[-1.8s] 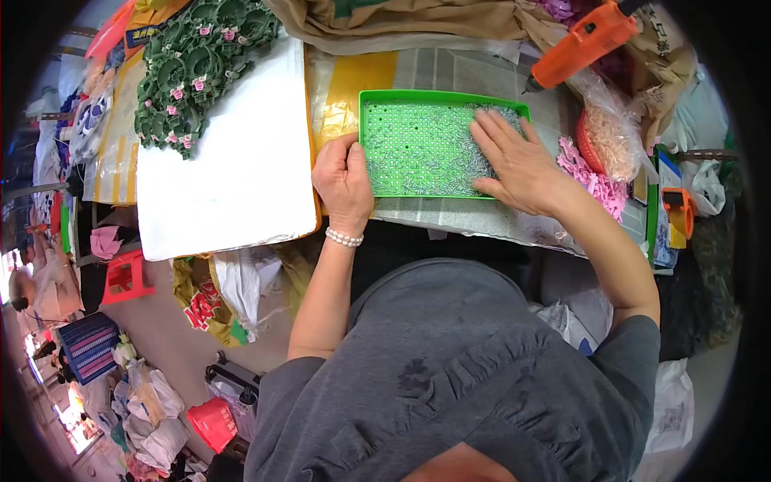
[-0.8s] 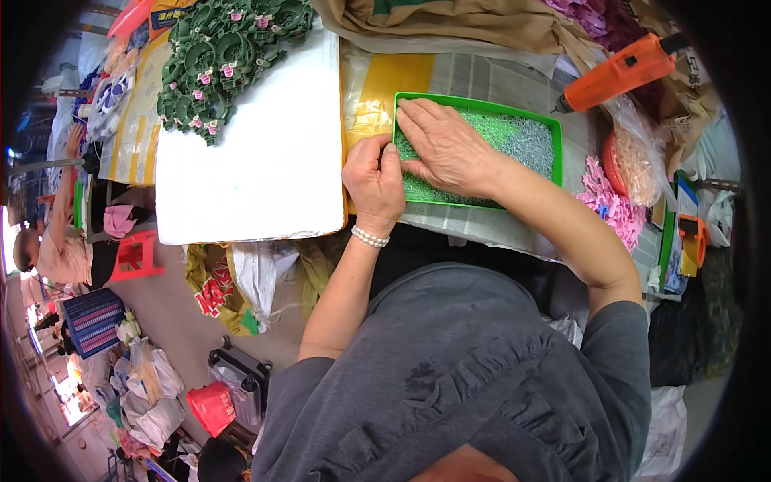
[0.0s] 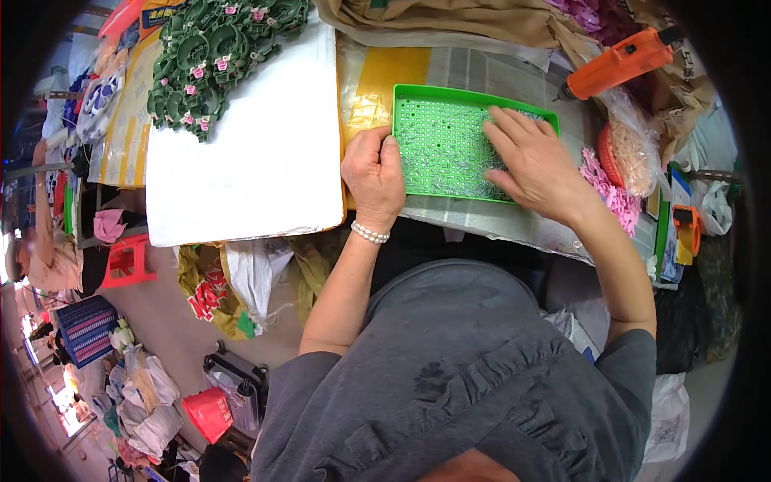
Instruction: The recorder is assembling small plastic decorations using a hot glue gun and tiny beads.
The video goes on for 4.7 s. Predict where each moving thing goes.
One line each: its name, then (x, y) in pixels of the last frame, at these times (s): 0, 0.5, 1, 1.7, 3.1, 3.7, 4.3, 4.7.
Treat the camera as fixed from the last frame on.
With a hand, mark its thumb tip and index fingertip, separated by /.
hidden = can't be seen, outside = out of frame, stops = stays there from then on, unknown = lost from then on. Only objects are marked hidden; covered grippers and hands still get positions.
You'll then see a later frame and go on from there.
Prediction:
pile of tiny silver beads: (492, 163) (525, 141) (520, 147) (524, 147) (514, 143) (528, 140) (504, 159) (506, 152)
left hand: (387, 139)/(390, 131) (391, 137)/(393, 133) (367, 131)/(384, 128) (365, 133)/(385, 128) (370, 130)/(385, 129) (380, 132)/(392, 134) stops
right hand: (492, 168)/(493, 125) (428, 149)/(423, 138) (442, 181)/(421, 181) (433, 181)/(405, 181) (505, 212)/(504, 186) (407, 161)/(405, 106) (481, 174)/(491, 117) (477, 176)/(477, 124)

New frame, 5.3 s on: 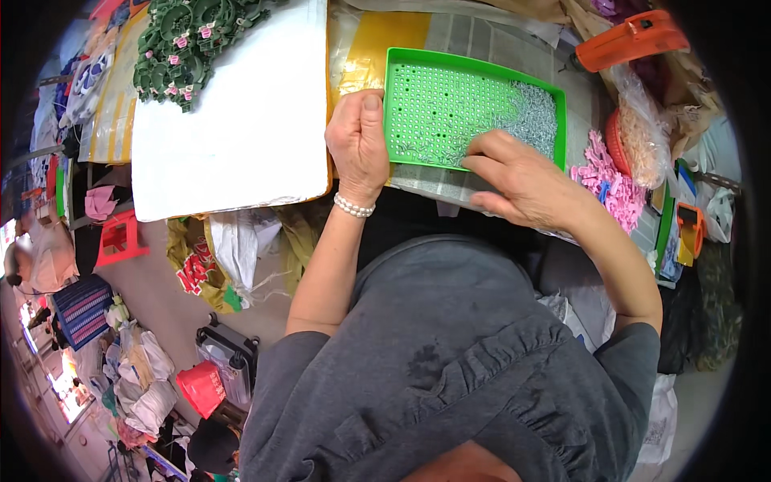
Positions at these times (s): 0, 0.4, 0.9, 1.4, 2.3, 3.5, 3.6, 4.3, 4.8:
pile of tiny silver beads: (526, 120) (532, 127) (534, 120) (535, 114) (531, 132) (539, 111) (540, 110) (538, 118) (533, 115)
right hand: (477, 202)/(474, 167) (408, 192)/(414, 160) (478, 193)/(488, 170) (415, 116)/(409, 72) (413, 194)/(410, 159) (489, 158)/(488, 123) (494, 164)/(492, 128) (501, 193)/(504, 158) (515, 163)/(511, 156)

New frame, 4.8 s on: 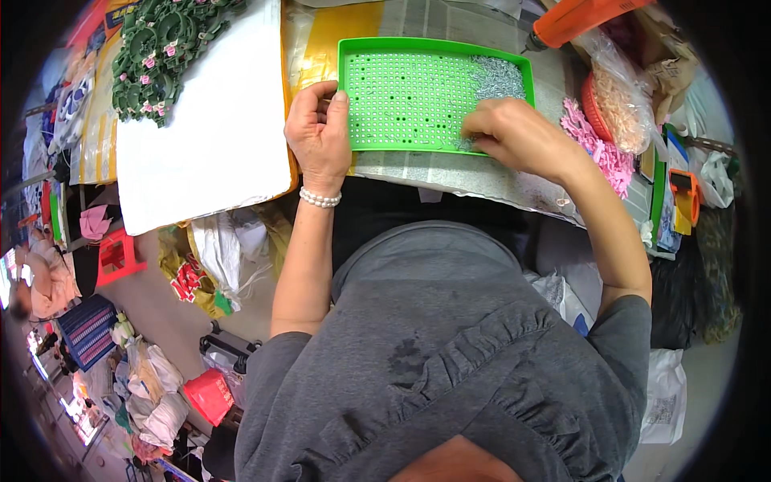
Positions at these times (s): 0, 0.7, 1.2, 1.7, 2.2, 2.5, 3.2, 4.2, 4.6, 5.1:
right hand: (482, 138)/(478, 132) (447, 131)/(449, 124) (424, 169)/(420, 139) (385, 175)/(388, 144) (459, 158)/(485, 150) (445, 144)/(453, 142) (445, 131)/(435, 133) (478, 129)/(488, 144) (420, 132)/(427, 138) (472, 139)/(483, 140)

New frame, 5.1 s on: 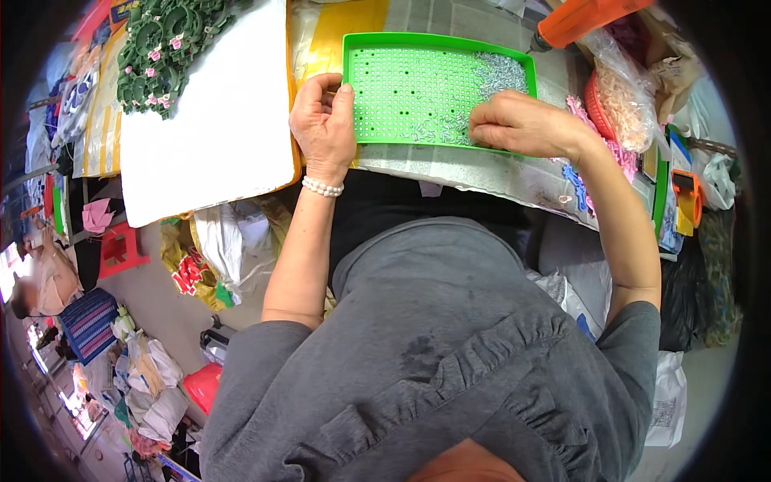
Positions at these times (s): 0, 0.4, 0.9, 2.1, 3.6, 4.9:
pile of tiny silver beads: (496, 87) (501, 83) (491, 89) (501, 82) (505, 117) (500, 100)
right hand: (476, 133)/(487, 135) (385, 122)/(391, 126) (475, 126)/(480, 138) (443, 116)/(423, 109) (459, 90)/(463, 79) (489, 121)/(491, 90)

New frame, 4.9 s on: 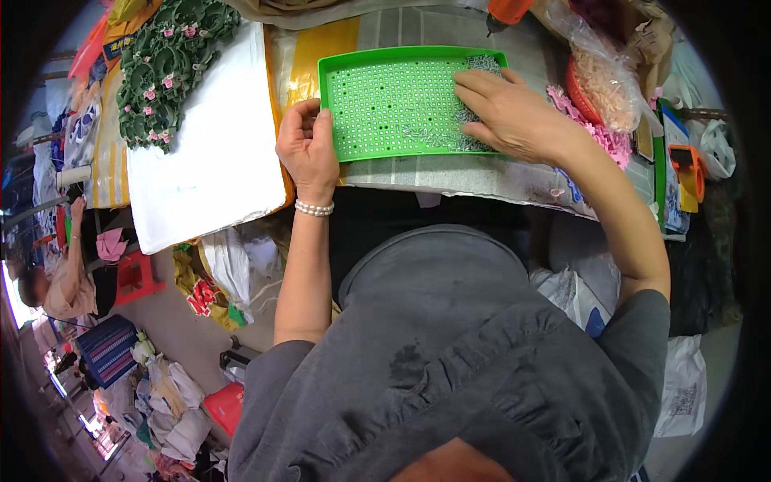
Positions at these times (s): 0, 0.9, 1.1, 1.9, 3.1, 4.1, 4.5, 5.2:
pile of tiny silver beads: (477, 102) (482, 93) (486, 87) (488, 99) (485, 94) stops
right hand: (468, 125)/(467, 94) (472, 167)/(489, 151) (447, 155)/(462, 135) (396, 179)/(406, 153) (417, 168)/(433, 148) (449, 172)/(455, 147) (479, 169)/(488, 154) (463, 164)/(465, 102)

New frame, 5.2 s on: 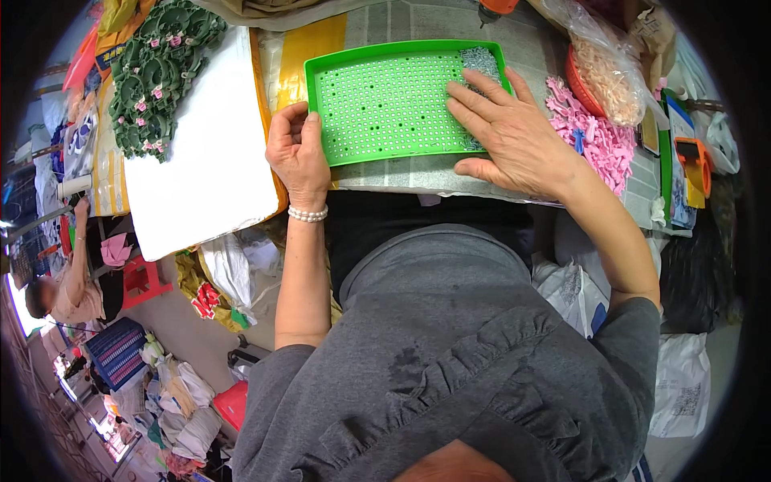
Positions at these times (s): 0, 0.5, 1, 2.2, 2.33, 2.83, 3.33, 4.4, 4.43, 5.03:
pile of tiny silver beads: (481, 84) (481, 82) (466, 78) (473, 88) (473, 87) (475, 80) stops
right hand: (459, 163)/(459, 97) (439, 130)/(446, 68) (453, 148)/(447, 103) (479, 169)/(473, 131) (476, 162)/(470, 123) (460, 148)/(457, 106) (463, 124)/(467, 80) (463, 172)/(461, 146) (460, 172)/(458, 145) (434, 189)/(418, 150)

